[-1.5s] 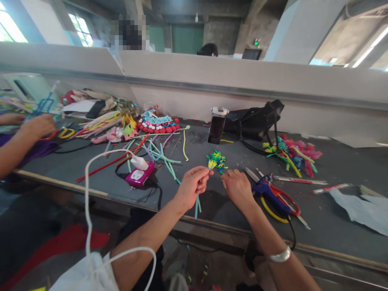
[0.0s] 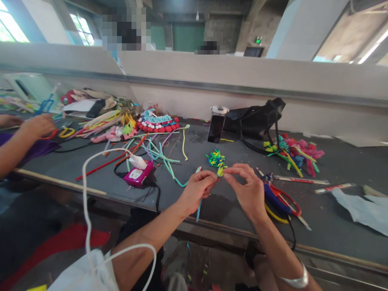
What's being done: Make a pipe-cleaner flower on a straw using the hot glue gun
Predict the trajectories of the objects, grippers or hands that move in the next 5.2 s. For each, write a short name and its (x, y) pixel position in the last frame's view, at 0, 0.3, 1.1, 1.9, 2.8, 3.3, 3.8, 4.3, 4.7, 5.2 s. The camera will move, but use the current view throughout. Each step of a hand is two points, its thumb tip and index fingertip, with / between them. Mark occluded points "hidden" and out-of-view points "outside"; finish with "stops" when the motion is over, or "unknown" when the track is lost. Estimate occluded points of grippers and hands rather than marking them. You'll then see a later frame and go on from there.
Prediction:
right hand: (226, 174)/(224, 173) (225, 174)/(224, 174) (227, 175)/(226, 172) (227, 177)/(228, 173) (225, 178)/(226, 175) (225, 179)/(224, 179) (225, 179)/(225, 178) (227, 179)/(226, 180) stops

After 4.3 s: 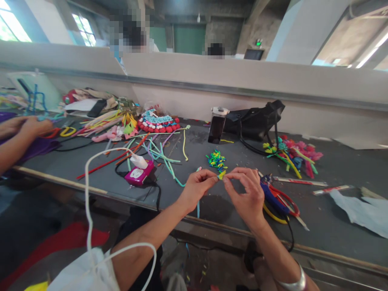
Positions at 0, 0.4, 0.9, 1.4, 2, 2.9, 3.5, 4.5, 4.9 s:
yellow pipe-cleaner flower on blue straw: (221, 175) (221, 176) (222, 177) (223, 178) (224, 179) (223, 179) (214, 167) (221, 171) (221, 171)
left hand: (221, 177)/(219, 181) (221, 178)/(218, 181) (220, 180)/(219, 181) (221, 181)/(219, 182) (222, 182)/(221, 182) (221, 182)/(218, 183) (213, 171)/(216, 178) (220, 176)/(216, 186) (219, 175)/(220, 183)
right hand: (227, 178)/(226, 180) (227, 179)/(227, 179) (229, 179)/(229, 181) (230, 179)/(230, 181) (233, 179)/(232, 181) (239, 178)/(237, 177) (233, 179)/(229, 179) (222, 178)/(220, 181) (223, 177)/(219, 182)

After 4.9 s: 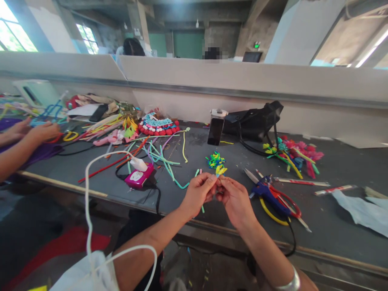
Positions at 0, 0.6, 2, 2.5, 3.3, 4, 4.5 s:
blue hot glue gun: (268, 194) (268, 194) (268, 194) (268, 194) (300, 177) (237, 186) (234, 188)
yellow pipe-cleaner flower on blue straw: (219, 172) (214, 169) (208, 166) (200, 162) (208, 165) (208, 166) (210, 167)
left hand: (217, 176)/(218, 185) (212, 172)/(216, 180) (207, 172)/(210, 175) (199, 167)/(200, 171) (205, 169)/(208, 172) (209, 171)/(207, 174) (210, 172)/(208, 175)

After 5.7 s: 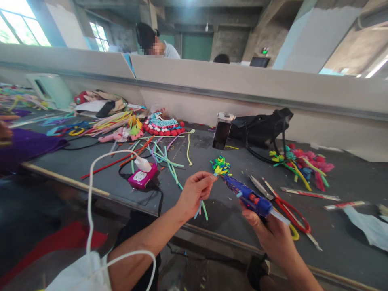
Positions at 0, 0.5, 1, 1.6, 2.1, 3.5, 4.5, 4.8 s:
blue hot glue gun: (250, 198) (270, 188) (275, 198) (298, 216) stops
yellow pipe-cleaner flower on blue straw: (217, 172) (216, 170) (214, 168) (212, 168) (215, 169) (217, 170) (227, 179) (231, 185)
short yellow pipe-cleaner piece: hidden hidden hidden hidden hidden (223, 191) (244, 189) (238, 189)
left hand: (217, 178)/(215, 182) (215, 176)/(213, 180) (213, 174)/(213, 177) (212, 172)/(211, 176) (219, 178)/(217, 182) (224, 182)/(218, 188) (225, 183)/(227, 191) (230, 188)/(230, 196)
right hand: (244, 212)/(242, 209) (265, 197)/(271, 190) (274, 202)/(281, 198) (236, 174)/(233, 177) (230, 186)/(229, 188) (225, 223)/(229, 232) (249, 191)/(248, 185) (243, 193)/(243, 189)

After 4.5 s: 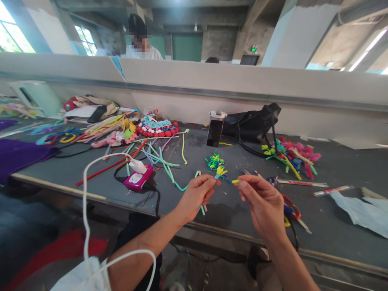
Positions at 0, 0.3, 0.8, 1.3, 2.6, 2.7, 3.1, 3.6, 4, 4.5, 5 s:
yellow pipe-cleaner flower on blue straw: (219, 174) (223, 179) (225, 181) (225, 181) (226, 184) stops
left hand: (217, 178)/(220, 185) (222, 182)/(223, 190) (224, 186)/(223, 191) (224, 186)/(224, 191) (226, 189)/(228, 190) (226, 189)/(228, 191) (224, 188)/(226, 190) (221, 185)/(224, 189) (220, 185)/(224, 188) (221, 185)/(224, 192) (223, 186)/(226, 192)
right hand: (239, 183)/(238, 178) (235, 186)/(234, 183) (233, 185)/(233, 183) (233, 184)/(233, 183) (235, 183)/(235, 185) (235, 183)/(235, 185) (238, 184)/(237, 179) (233, 186)/(235, 181) (234, 187)/(237, 182) (233, 187)/(234, 184) (235, 187)/(235, 187)

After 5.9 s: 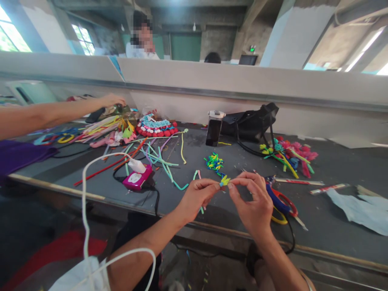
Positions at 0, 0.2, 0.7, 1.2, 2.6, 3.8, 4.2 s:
blue hot glue gun: (276, 198) (276, 198) (276, 198) hidden (243, 192) stops
yellow pipe-cleaner flower on blue straw: (224, 182) (220, 177) (214, 172) stops
left hand: (220, 185)/(223, 190) (216, 182)/(221, 186) (214, 178)/(216, 182) (216, 178)/(219, 183) (215, 178)/(215, 183) stops
right hand: (232, 184)/(232, 186) (243, 182)/(245, 176) (273, 189)/(278, 185) unknown

